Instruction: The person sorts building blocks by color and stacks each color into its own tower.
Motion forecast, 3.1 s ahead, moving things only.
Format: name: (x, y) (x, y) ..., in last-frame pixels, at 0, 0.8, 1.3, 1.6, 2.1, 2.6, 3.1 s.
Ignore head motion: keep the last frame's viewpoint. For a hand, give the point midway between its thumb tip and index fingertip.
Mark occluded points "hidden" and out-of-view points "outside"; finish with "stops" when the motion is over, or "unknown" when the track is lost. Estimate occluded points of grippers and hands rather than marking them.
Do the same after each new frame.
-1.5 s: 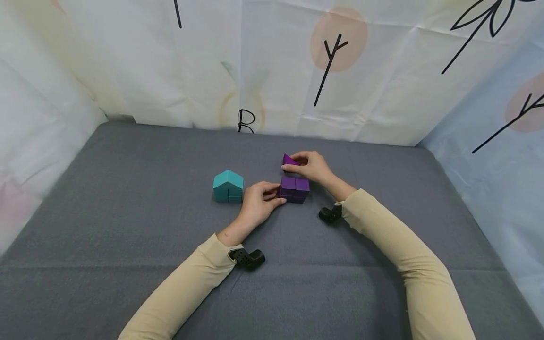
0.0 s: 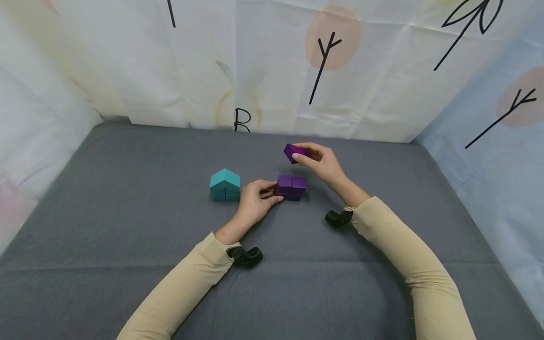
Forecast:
purple triangular block: (295, 153) (299, 151) (297, 161) (295, 168) (293, 176) stops
right hand: (292, 152) (296, 151) (295, 161) (293, 167) (291, 176) stops

